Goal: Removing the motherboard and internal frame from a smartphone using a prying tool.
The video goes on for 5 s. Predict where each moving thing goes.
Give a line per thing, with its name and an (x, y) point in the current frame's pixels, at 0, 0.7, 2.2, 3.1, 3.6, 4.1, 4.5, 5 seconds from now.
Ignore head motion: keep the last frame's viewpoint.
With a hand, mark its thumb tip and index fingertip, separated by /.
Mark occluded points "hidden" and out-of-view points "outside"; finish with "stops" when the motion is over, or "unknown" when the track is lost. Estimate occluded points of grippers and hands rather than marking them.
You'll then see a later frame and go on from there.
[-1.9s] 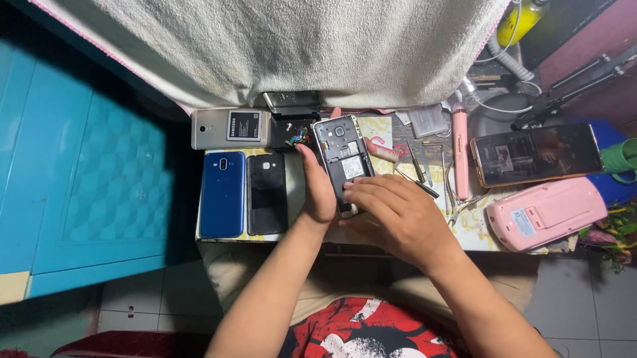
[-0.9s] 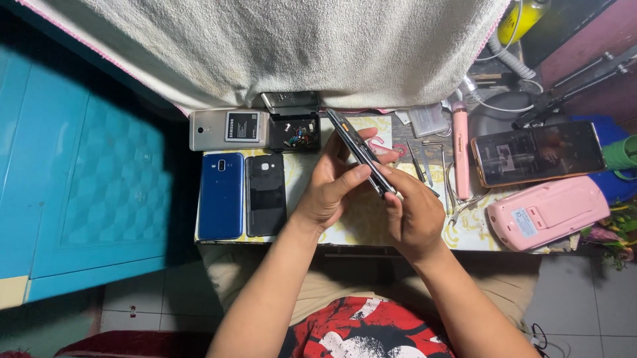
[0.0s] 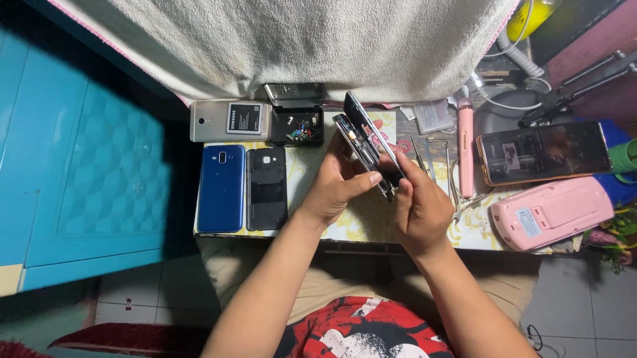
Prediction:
smartphone body with blue motherboard: (362, 155) (346, 148) (338, 149) (317, 133) (287, 135) (322, 166) (315, 168) (308, 170)
black phone midframe with silver rim: (376, 138) (400, 129) (411, 128) (403, 134) (419, 147) (427, 163) (420, 173) (384, 192)
left hand: (378, 176)/(360, 122) (356, 164)/(349, 110) (326, 159)/(348, 109) (309, 151)/(313, 106) (281, 169)/(281, 112) (320, 200)/(322, 143) (316, 195)/(304, 147) (294, 172)/(301, 154)
right hand: (410, 180)/(402, 152) (458, 156)/(448, 131) (464, 161)/(458, 142) (447, 161)/(447, 145) (468, 173)/(464, 154) (473, 183)/(453, 164) (470, 200)/(467, 175) (421, 211)/(419, 189)

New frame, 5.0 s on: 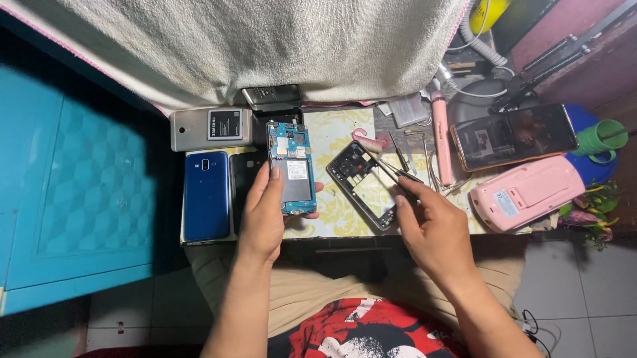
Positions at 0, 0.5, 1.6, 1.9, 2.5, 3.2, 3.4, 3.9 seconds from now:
smartphone body with blue motherboard: (292, 167) (293, 182) (319, 123) (322, 125) (340, 129) (349, 141) (350, 136) (350, 136)
black phone midframe with silver rim: (368, 185) (360, 188) (360, 188) (360, 188) (374, 197) (396, 181) (393, 176) (370, 175)
left hand: (279, 170)/(285, 153) (283, 181)/(288, 162) (310, 109)/(316, 95) (315, 106)/(321, 95) (339, 121)/(335, 104) (347, 176)/(345, 134) (366, 184)/(339, 136) (407, 220)/(329, 156)
right hand: (405, 200)/(402, 179) (399, 126)/(389, 121) (391, 121)/(394, 115) (386, 152)/(387, 151) (380, 226)/(396, 185) (414, 224)/(436, 162) (415, 222)/(435, 157) (388, 226)/(412, 160)

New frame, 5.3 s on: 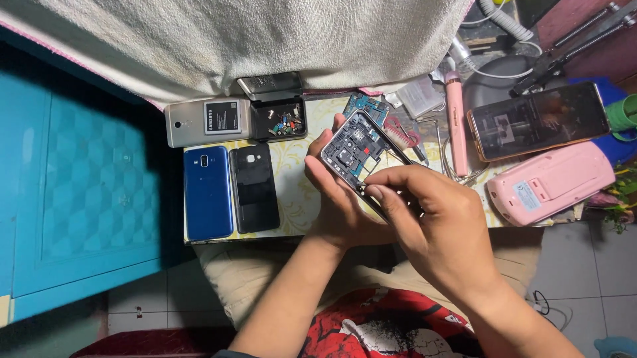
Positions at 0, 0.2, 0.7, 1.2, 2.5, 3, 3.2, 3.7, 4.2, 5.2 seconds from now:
black phone midframe with silver rim: (373, 166) (375, 167) (378, 167) (380, 165) (369, 161) (359, 157) (359, 162) (373, 170) (389, 165) (362, 169)
left hand: (335, 175)/(325, 137) (359, 176)/(327, 137) (406, 205)/(320, 159) (396, 191)/(326, 158) (309, 157)/(340, 123) (294, 148)/(324, 119) (292, 153)/(315, 125) (404, 240)/(317, 154) (371, 217)/(341, 165) (395, 224)/(327, 157)
right hand: (376, 191)/(371, 183) (377, 185)/(374, 182) (376, 184)/(371, 177) (373, 179)/(363, 175) (355, 189)/(345, 173) (334, 189)/(335, 168) (344, 200)/(342, 179) (421, 175)/(405, 172) (437, 168)/(430, 156) (397, 173)/(388, 169)

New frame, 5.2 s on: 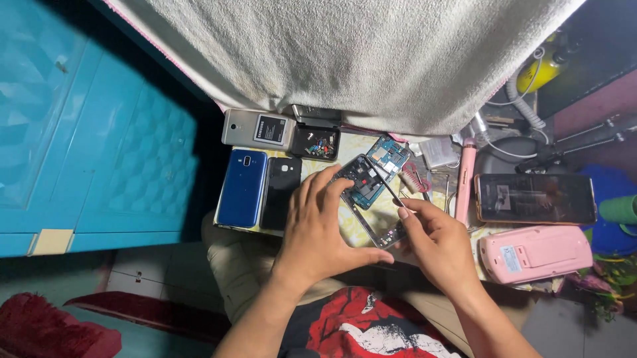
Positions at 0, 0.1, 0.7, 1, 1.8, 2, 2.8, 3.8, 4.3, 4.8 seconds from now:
smartphone body with blue motherboard: (378, 171) (378, 171) (378, 171) (378, 171) (377, 176) (377, 175) (381, 204) (382, 213) (378, 212) (377, 207)
black phone midframe with silver rim: (373, 201) (363, 201) (287, 203) (286, 200) stops
small pink cleaning brush: (413, 180) (413, 180) (413, 180) (413, 180) (427, 186) (440, 206) (400, 200) (391, 187) (378, 193) (377, 190)
left hand: (389, 251)/(349, 186) (382, 262)/(347, 179) (281, 253)/(291, 172) (278, 248)/(288, 179) (386, 197)/(369, 162) (380, 193)/(365, 152) (387, 210)/(391, 176) (374, 212)/(380, 163) (363, 207)/(369, 162) (342, 183)/(372, 163)
right hand: (401, 211)/(395, 206) (390, 214)/(385, 207) (356, 219)/(359, 205) (380, 208)/(385, 199) (429, 197)/(437, 195) (433, 213)/(449, 205) (403, 212)/(408, 200) (393, 200)/(397, 189) (382, 198)/(384, 190) (376, 203)/(381, 198)

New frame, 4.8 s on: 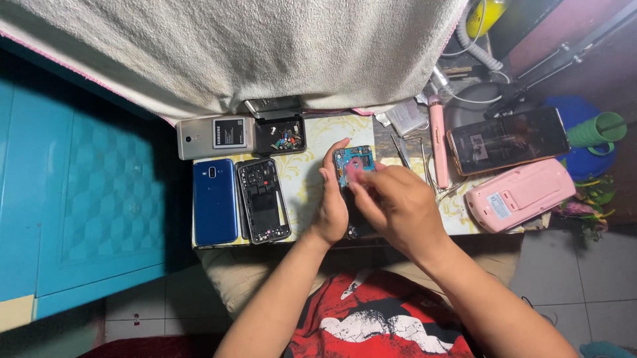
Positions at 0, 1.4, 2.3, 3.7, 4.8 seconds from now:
smartphone body with blue motherboard: (359, 189) (345, 181) (351, 188) (336, 181) (332, 184)
small pink cleaning brush: (354, 171) (360, 229) hidden (370, 129) (370, 129)
left hand: (317, 173)/(344, 145) (300, 169)/(324, 141) (303, 173)/(337, 137) (295, 167)/(324, 136) (282, 176)/(328, 144)
right hand: (356, 185)/(360, 179) (368, 236)/(371, 230) (428, 180)/(425, 173) (411, 177)/(413, 177) (377, 157)/(374, 148)

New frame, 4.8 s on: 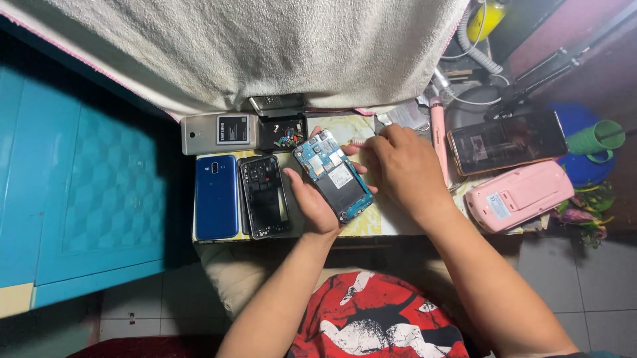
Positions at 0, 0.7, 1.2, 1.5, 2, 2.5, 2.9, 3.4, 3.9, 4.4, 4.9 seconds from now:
smartphone body with blue motherboard: (333, 176) (359, 177) (362, 177) (362, 178) (363, 177) (363, 180) (363, 181) (364, 179) (364, 181) (363, 182) (365, 175)
flat metal prying tool: hidden (395, 150) (395, 130) (389, 131) (388, 132) (385, 145) (383, 143) (381, 144) (382, 146) hidden hidden
left hand: (285, 167)/(331, 137) (328, 155)/(372, 139) (337, 153)/(358, 124) (337, 154)/(358, 123) (338, 155)/(358, 123) (366, 163)/(362, 135) (369, 166)/(367, 135) (370, 166)/(368, 134) (372, 168)/(371, 134) (372, 169)/(372, 133) (372, 163)/(369, 125)
right hand: (379, 152)/(375, 143) (397, 157)/(399, 148) (396, 133)/(413, 108) (391, 133)/(404, 110) (387, 134)/(399, 111) (396, 131)/(397, 149) (390, 144)/(396, 156) (385, 140)/(390, 156) (383, 142)/(384, 154) (388, 160)/(402, 162) (380, 138)/(380, 157)

